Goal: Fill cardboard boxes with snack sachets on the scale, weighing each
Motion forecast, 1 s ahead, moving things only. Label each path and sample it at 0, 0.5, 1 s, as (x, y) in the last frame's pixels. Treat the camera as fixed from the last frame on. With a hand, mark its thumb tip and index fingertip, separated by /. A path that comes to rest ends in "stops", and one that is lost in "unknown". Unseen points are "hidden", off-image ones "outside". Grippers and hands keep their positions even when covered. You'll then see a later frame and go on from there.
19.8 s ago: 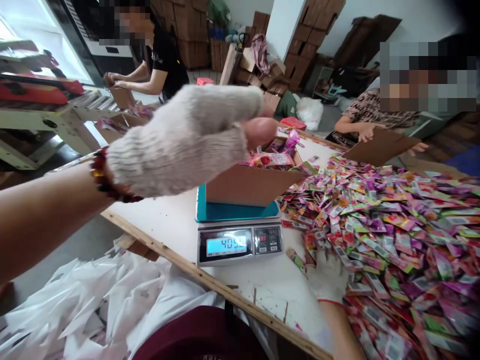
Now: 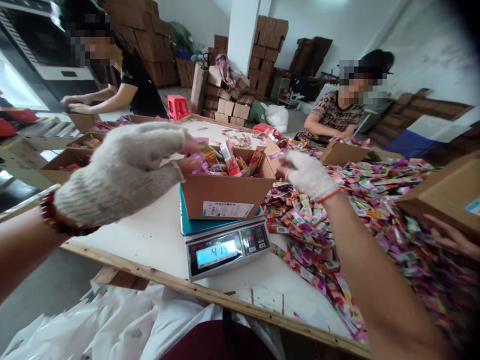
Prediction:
left hand: (195, 159)/(198, 152) (195, 152)/(201, 152) (185, 162)/(190, 159)
right hand: (275, 176)/(274, 169) (296, 181)/(293, 180) (284, 209)/(278, 206)

